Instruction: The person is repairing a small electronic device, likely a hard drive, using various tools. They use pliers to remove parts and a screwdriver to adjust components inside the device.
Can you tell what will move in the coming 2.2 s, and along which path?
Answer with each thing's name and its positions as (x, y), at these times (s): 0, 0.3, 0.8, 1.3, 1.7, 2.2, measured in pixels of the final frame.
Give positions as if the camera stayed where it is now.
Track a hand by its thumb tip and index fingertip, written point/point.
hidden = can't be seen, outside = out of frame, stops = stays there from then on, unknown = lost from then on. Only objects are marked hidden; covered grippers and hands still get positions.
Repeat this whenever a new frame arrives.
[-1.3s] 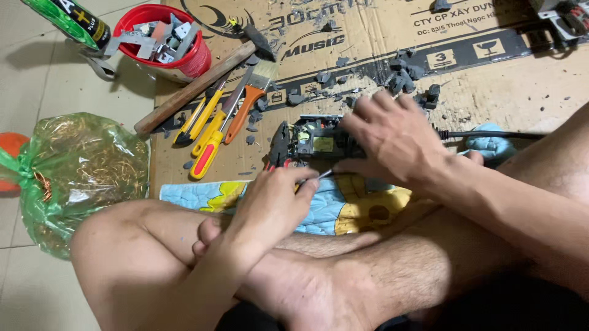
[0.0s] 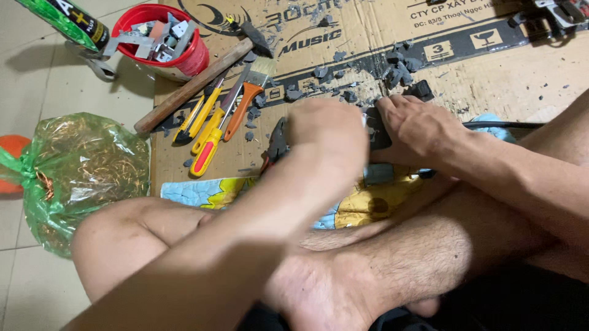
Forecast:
left hand: (338, 125)/(337, 131) (373, 160)/(374, 164) (314, 132)/(317, 140) (368, 153)/(372, 161) (308, 144)/(311, 143) (376, 139)/(377, 147)
right hand: (372, 149)/(388, 112) (387, 132)/(390, 117) (361, 161)/(385, 118) (377, 139)/(387, 115) (365, 157)/(383, 114) (378, 139)/(384, 119)

